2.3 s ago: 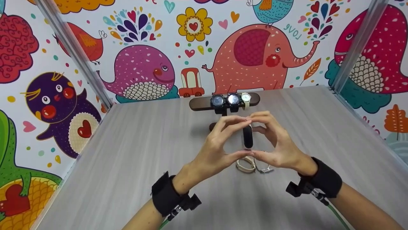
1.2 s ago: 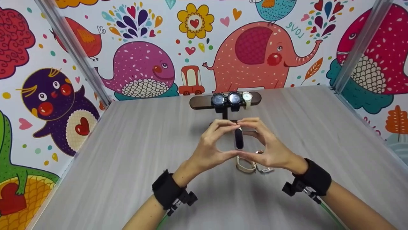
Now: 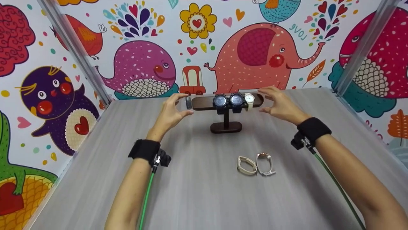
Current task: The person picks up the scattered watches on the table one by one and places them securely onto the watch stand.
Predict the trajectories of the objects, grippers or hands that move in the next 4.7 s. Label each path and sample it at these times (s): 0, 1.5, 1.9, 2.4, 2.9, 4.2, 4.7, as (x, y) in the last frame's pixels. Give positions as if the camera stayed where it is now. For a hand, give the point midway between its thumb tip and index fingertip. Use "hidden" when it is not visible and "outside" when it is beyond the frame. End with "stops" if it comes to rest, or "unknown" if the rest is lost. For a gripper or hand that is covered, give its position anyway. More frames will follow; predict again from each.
slim fitness band with black face: (189, 102) (210, 101) stops
cream watch with yellowish dial: (247, 166) (247, 166) (247, 166) (247, 166) (247, 166) (244, 164) (239, 157)
left hand: (191, 107) (211, 106) (212, 106) (210, 103) (231, 129) (240, 167) (237, 159)
right hand: (259, 104) (256, 104) (256, 104) (260, 105) (256, 128) (242, 168) (238, 163)

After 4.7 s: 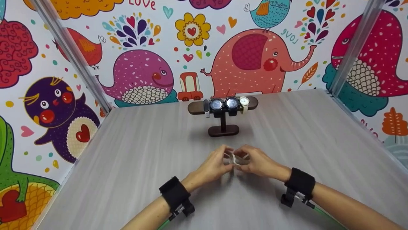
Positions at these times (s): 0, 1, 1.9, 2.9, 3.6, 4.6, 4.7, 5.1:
cream watch with yellowish dial: (237, 159) (237, 139) (234, 141) (188, 128) (184, 111) (189, 106) stops
left hand: (234, 161) (238, 140) (234, 144) (190, 132) (185, 115) (192, 109) stops
right hand: (235, 164) (237, 143) (234, 146) (257, 125) (255, 107) (249, 107) stops

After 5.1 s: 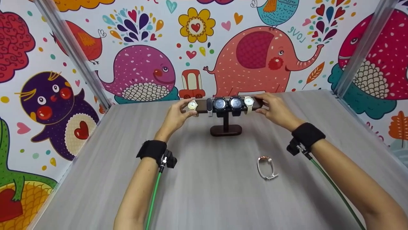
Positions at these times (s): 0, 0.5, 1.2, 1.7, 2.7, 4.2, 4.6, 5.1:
cream watch with yellowish dial: (193, 105) (194, 105) (198, 104) stops
left hand: (194, 108) (196, 108) (201, 108) (202, 109) (204, 109) (239, 154) (258, 162) (256, 163)
right hand: (253, 107) (254, 107) (254, 107) (255, 107) (254, 107) (263, 148) (260, 166) (260, 171)

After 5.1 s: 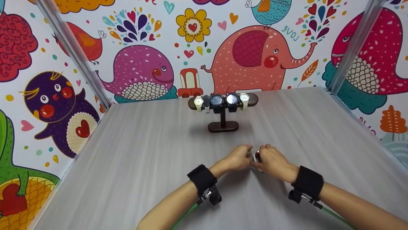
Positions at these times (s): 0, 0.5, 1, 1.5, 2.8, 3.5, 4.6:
white watch with rose-gold case: (258, 157) (257, 156) (251, 152) (238, 139) (241, 144) (239, 151) (259, 126)
left hand: (252, 157) (254, 161) (245, 153) (240, 142) (241, 146) (240, 153) (212, 135)
right hand: (256, 164) (257, 164) (250, 157) (237, 145) (239, 145) (241, 153) (258, 130)

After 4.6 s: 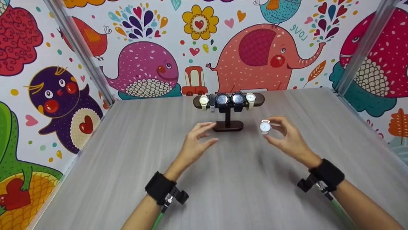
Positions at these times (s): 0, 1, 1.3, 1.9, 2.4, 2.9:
white watch with rose-gold case: (265, 127) (269, 98) (265, 98) (264, 98) stops
left hand: (217, 134) (202, 104) (202, 104) stops
right hand: (265, 131) (268, 103) (265, 103) (261, 102) (258, 101) (257, 102)

